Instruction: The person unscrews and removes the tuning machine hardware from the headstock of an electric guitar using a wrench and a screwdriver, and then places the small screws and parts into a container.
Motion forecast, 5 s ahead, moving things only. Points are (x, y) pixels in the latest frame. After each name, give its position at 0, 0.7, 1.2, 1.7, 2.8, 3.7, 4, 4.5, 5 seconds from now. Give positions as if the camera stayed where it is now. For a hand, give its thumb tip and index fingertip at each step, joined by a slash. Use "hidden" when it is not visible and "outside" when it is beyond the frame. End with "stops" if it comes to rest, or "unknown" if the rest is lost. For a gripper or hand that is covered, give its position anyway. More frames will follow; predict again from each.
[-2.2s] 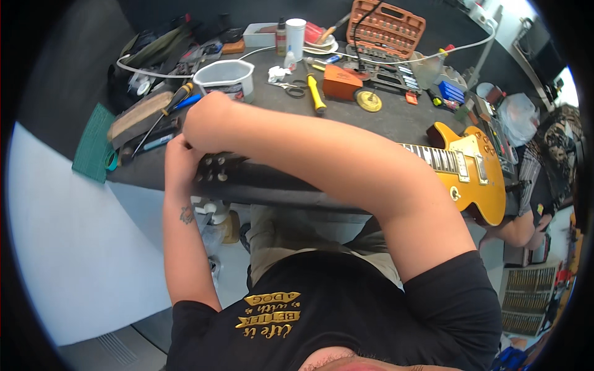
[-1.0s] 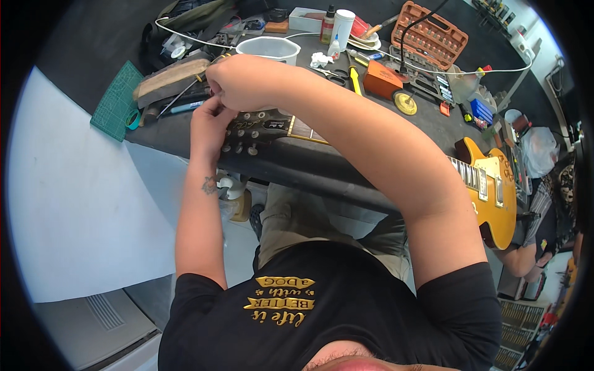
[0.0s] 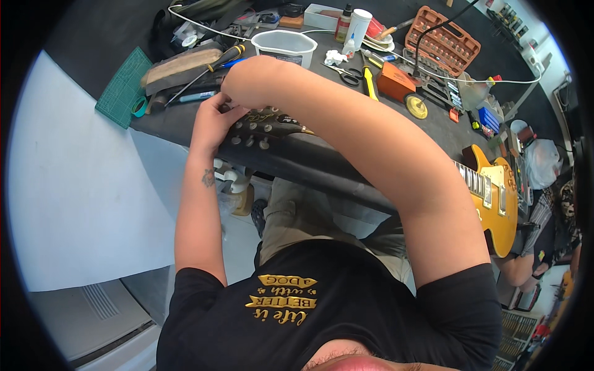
left hand: (245, 109)/(244, 101) (242, 110)/(243, 103) (244, 109)/(243, 102) (245, 107)/(243, 100) (232, 128)/(234, 118) (236, 124)/(234, 114) (234, 125)/(235, 117) (232, 123)/(231, 113) (225, 114)/(223, 108)
right hand: (242, 106)/(242, 100) (234, 103)/(225, 98) (234, 102)/(230, 97) (228, 98)/(228, 95) (230, 119)/(233, 115) (224, 119)/(221, 111) (224, 123)/(220, 118) (225, 127)/(218, 121) (223, 115)/(218, 113)

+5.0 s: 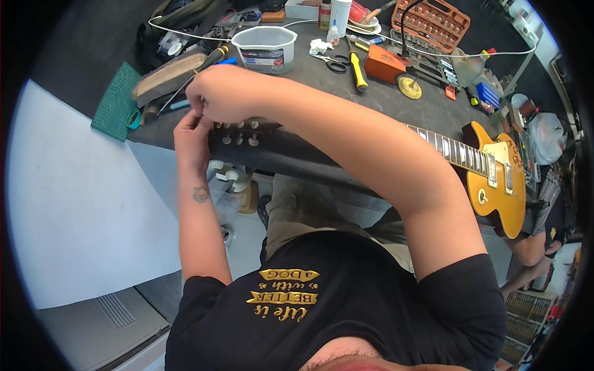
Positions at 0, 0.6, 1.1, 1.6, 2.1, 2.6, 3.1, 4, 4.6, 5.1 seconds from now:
left hand: (216, 115)/(214, 109) (240, 123)/(238, 116) (242, 123)/(240, 113) (243, 121)/(239, 114) (242, 123)/(238, 115) (239, 123)/(235, 119) (254, 129)/(249, 113) (257, 132)/(252, 116) (254, 129)/(249, 116) (256, 129)/(247, 122)
right hand: (213, 116)/(207, 115) (226, 117)/(237, 107) (229, 117)/(227, 111) (229, 126)/(234, 116) (231, 121)/(228, 115) (230, 121)/(223, 113) (229, 111)/(249, 103) (253, 126)/(244, 123) (248, 121)/(243, 119) (250, 125)/(247, 119)

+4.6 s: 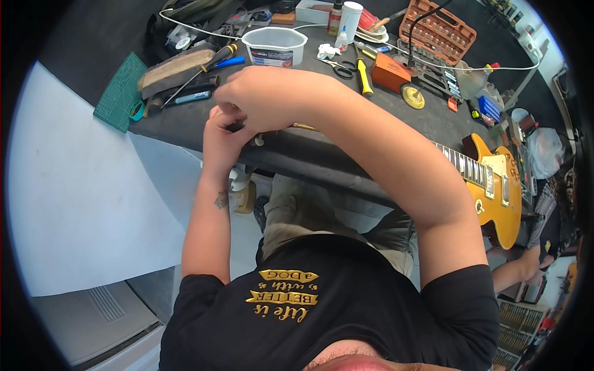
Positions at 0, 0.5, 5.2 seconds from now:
left hand: (259, 128)/(255, 115) (261, 129)/(252, 121) (239, 179)/(215, 196)

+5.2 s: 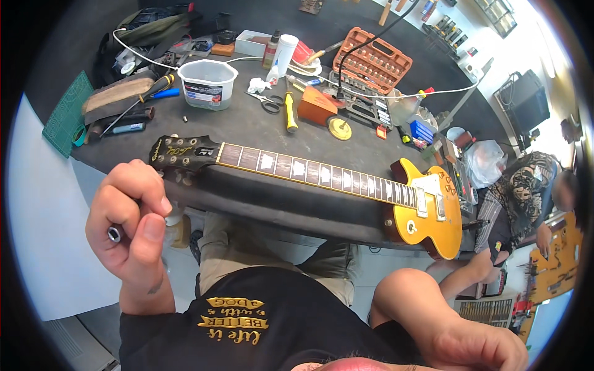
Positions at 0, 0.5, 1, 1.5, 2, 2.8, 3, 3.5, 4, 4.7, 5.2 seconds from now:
chrome socket wrench bit: (115, 234) (113, 226) (98, 242) (142, 123) (141, 139) stops
left hand: (157, 220)/(139, 235) (152, 212)/(133, 227) (135, 232)/(118, 240) (135, 131)/(137, 123) (142, 141)/(140, 127) (163, 159)/(162, 154) (166, 156)/(156, 155) (129, 129)/(132, 128) (167, 142)/(168, 139) (156, 78)/(160, 78) (165, 72)/(167, 71)

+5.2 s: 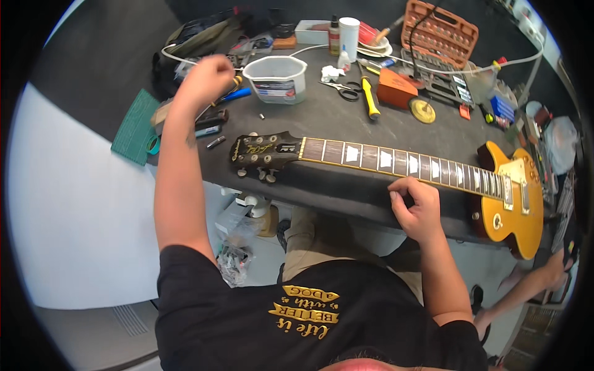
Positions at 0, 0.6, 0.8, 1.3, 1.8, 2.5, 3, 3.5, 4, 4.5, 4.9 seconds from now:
left hand: (230, 76)/(231, 74) (266, 68)/(265, 61) (250, 52)/(249, 48) (259, 142)/(261, 133) (250, 121)/(247, 120) (251, 157)/(259, 144) (249, 158)/(249, 152) (205, 193)/(213, 187) (268, 212)/(268, 218) (269, 157)/(267, 143) (265, 144)/(261, 142)
right hand: (395, 192)/(394, 189) (397, 192)/(395, 188) (398, 194)/(397, 190) (397, 194)/(396, 190) (395, 193)/(394, 190) (395, 194)/(395, 190) (396, 195)/(396, 191) (399, 210)/(399, 205) (369, 233)/(363, 231) (361, 225)/(359, 220) (357, 229)/(355, 224)

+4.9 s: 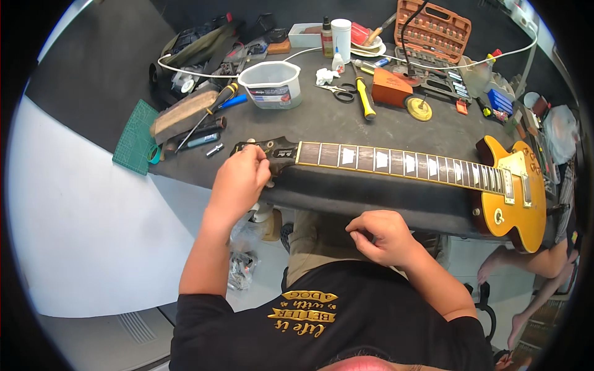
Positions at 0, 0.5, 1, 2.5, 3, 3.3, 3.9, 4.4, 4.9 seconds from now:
bunch of metal tuning machines: (269, 182) (269, 182) (269, 182) (269, 182) (269, 182) (269, 182) (294, 185) hidden hidden
left hand: (263, 157)/(258, 156) (265, 62)/(269, 56) (228, 188)/(239, 186) (264, 143)/(266, 130) (243, 65)/(240, 62) (206, 177)/(201, 167) (302, 173)/(297, 168) (283, 170)/(278, 167) (277, 64)/(266, 64)
right hand: (356, 235)/(354, 230) (356, 236)/(354, 231) (397, 175)/(378, 166) (406, 169)/(384, 155) (404, 169)/(383, 157) (410, 168)/(386, 150) (408, 164)/(390, 151) (394, 167)/(378, 162) (394, 172)/(377, 161)

